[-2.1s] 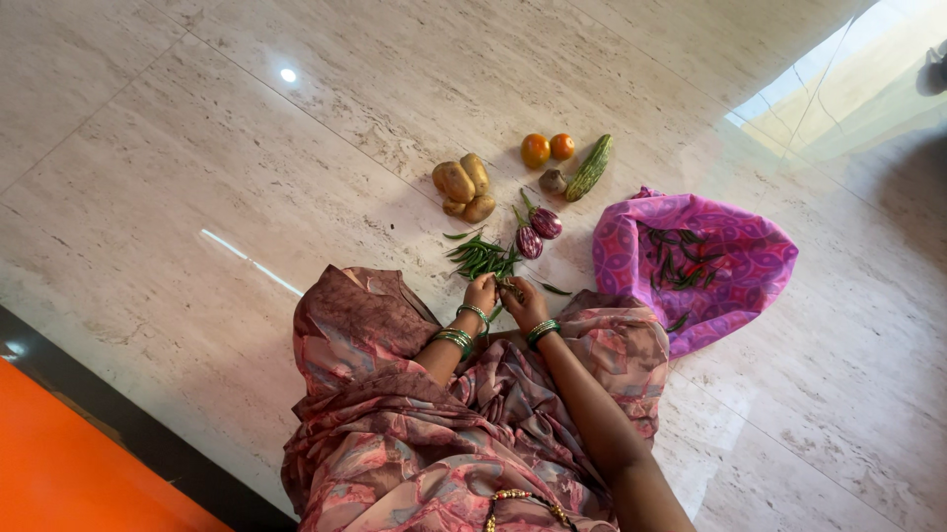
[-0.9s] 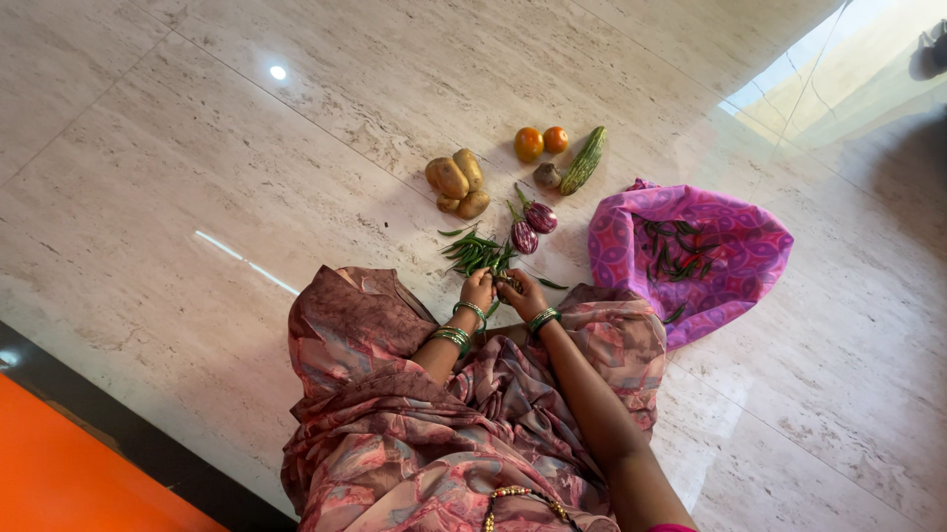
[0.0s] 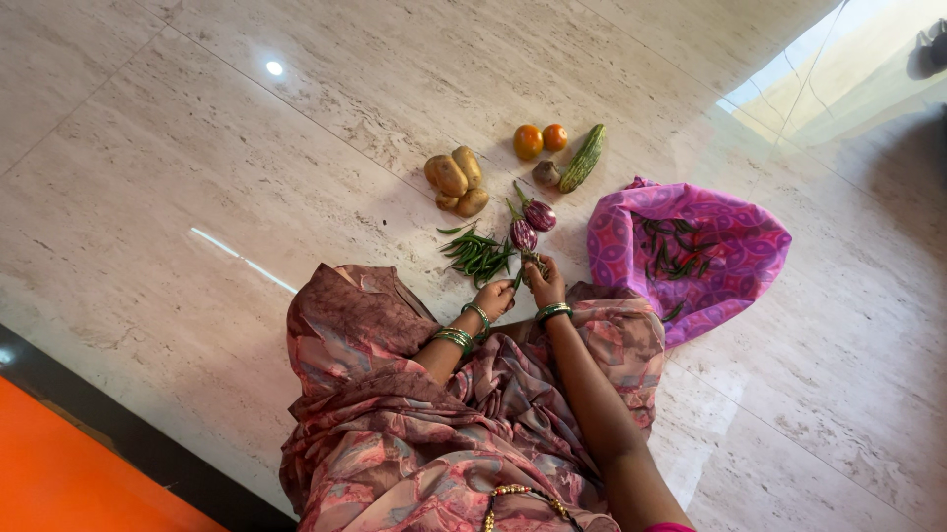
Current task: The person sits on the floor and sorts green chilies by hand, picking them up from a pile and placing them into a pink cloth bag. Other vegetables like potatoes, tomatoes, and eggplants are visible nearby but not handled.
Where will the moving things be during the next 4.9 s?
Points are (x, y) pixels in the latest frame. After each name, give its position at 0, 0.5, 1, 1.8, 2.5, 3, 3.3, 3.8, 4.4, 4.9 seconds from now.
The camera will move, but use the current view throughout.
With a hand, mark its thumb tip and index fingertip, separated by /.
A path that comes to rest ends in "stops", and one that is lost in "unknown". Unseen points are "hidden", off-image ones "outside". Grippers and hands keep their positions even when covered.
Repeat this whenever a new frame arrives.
small bunch of green chilies: (527, 263) (523, 264) (505, 273) (528, 264) (517, 269) (504, 272) (519, 263) (514, 268) (506, 271) (503, 274)
left hand: (515, 285)/(523, 286) (513, 283)/(519, 284) (498, 265)/(501, 267) (517, 283)/(523, 277) (502, 276)/(506, 271) (494, 268)/(496, 260) (506, 276)/(508, 267) (504, 271)/(508, 264) (496, 268)/(497, 259) (494, 266)/(493, 258)
right hand: (526, 261)/(528, 257) (521, 264)/(525, 258) (503, 278)/(506, 268) (527, 262)/(529, 257) (513, 270)/(517, 262) (503, 278)/(508, 268) (517, 265)/(521, 259) (511, 272)/(516, 265) (504, 279)/(509, 269) (500, 282)/(504, 272)

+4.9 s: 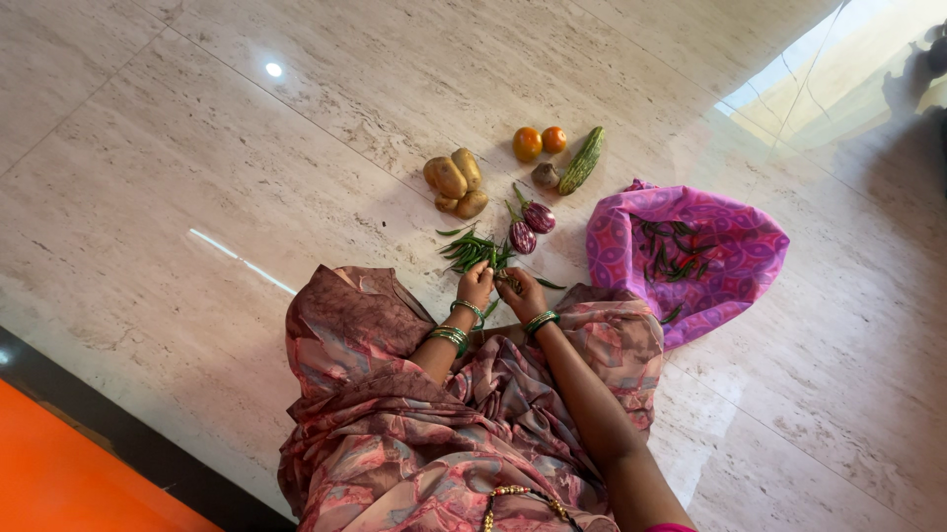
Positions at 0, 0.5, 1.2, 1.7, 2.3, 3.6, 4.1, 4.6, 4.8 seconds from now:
small bunch of green chilies: (502, 275) (506, 274) (505, 274) (502, 276) (511, 271) (509, 272) (519, 267) (525, 263) (504, 276)
left hand: (492, 267)/(492, 259) (497, 269)/(497, 258) (498, 270)/(497, 260) (495, 270)/(499, 265) (501, 274)/(506, 271) (499, 272)/(504, 269) (506, 277)/(511, 272) (510, 281)/(516, 272) (495, 266)/(496, 261)
right hand: (499, 283)/(503, 273) (505, 280)/(509, 270) (505, 280)/(509, 270) (502, 281)/(506, 269) (507, 276)/(512, 265) (507, 278)/(511, 268) (516, 271)/(519, 264) (522, 266)/(526, 260) (502, 281)/(507, 270)

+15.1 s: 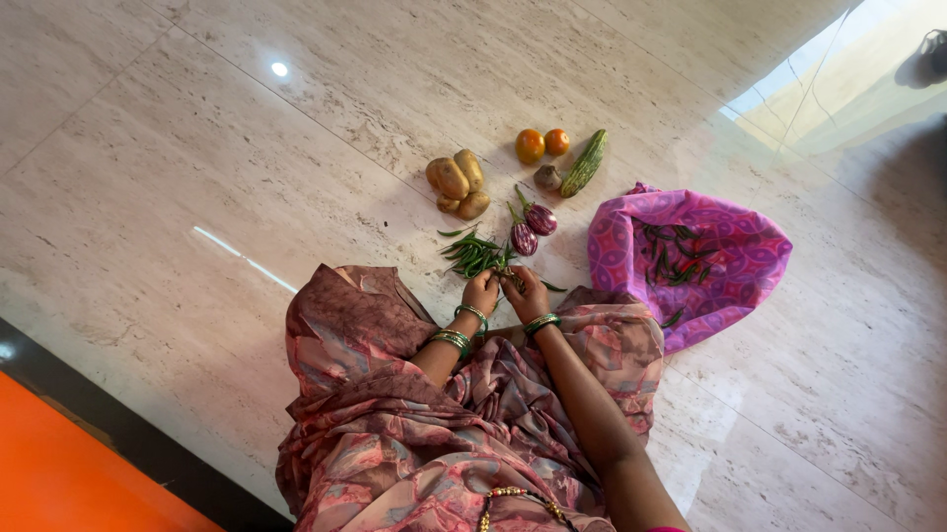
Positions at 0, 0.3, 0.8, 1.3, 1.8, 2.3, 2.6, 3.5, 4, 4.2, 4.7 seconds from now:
small bunch of green chilies: (505, 273) (504, 274) (503, 274) (503, 273) (498, 276) (497, 274) (515, 263) (488, 278) (506, 267) (506, 268) (484, 285)
left hand: (497, 275)/(499, 271) (496, 272)/(498, 267) (499, 274)/(499, 276) (501, 273)/(499, 277) (487, 267)/(492, 267) (488, 268)/(490, 263) (500, 277)/(503, 272) (477, 260)/(479, 253) (506, 278)/(513, 283) (502, 279)/(507, 285) (483, 272)/(488, 274)
right hand: (504, 279)/(509, 269) (502, 279)/(507, 269) (501, 278)/(506, 267) (499, 278)/(504, 267) (495, 283)/(499, 271) (495, 280)/(500, 269) (510, 264)/(514, 259) (485, 284)/(489, 272) (506, 266)/(503, 261) (502, 270)/(502, 264) (487, 295)/(484, 283)

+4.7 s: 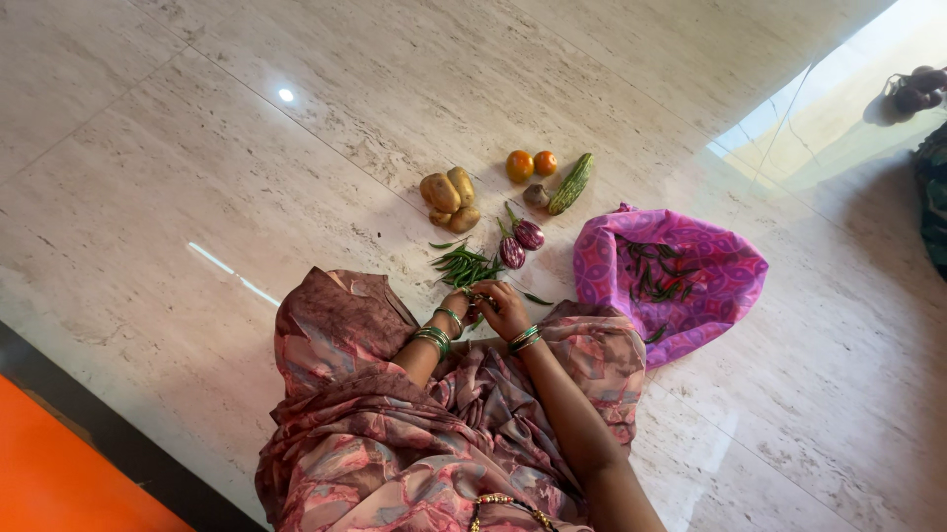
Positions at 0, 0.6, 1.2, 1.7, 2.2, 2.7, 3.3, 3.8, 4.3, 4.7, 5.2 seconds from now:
small bunch of green chilies: (475, 294) (506, 284) (476, 294) (494, 288) (494, 286) (492, 287) (492, 291) (482, 294) (479, 300) (504, 280) (591, 250)
left hand: (475, 284)/(479, 285) (447, 267)/(456, 274) (467, 276)/(473, 280) (483, 285)/(484, 293) (484, 283)/(482, 284) (480, 281)/(479, 280) (483, 284)/(482, 281) (471, 276)/(470, 276) (466, 268)/(466, 268) (441, 256)/(427, 253) (489, 290)/(480, 279)
right hand: (477, 302)/(474, 290) (496, 287)/(501, 277) (475, 301)/(480, 291) (488, 288)/(491, 283) (488, 284)/(489, 281) (484, 286)/(487, 282) (485, 288)/(488, 285) (478, 299)/(478, 291) (476, 307)/(475, 299) (497, 285)/(500, 281) (585, 251)/(588, 247)

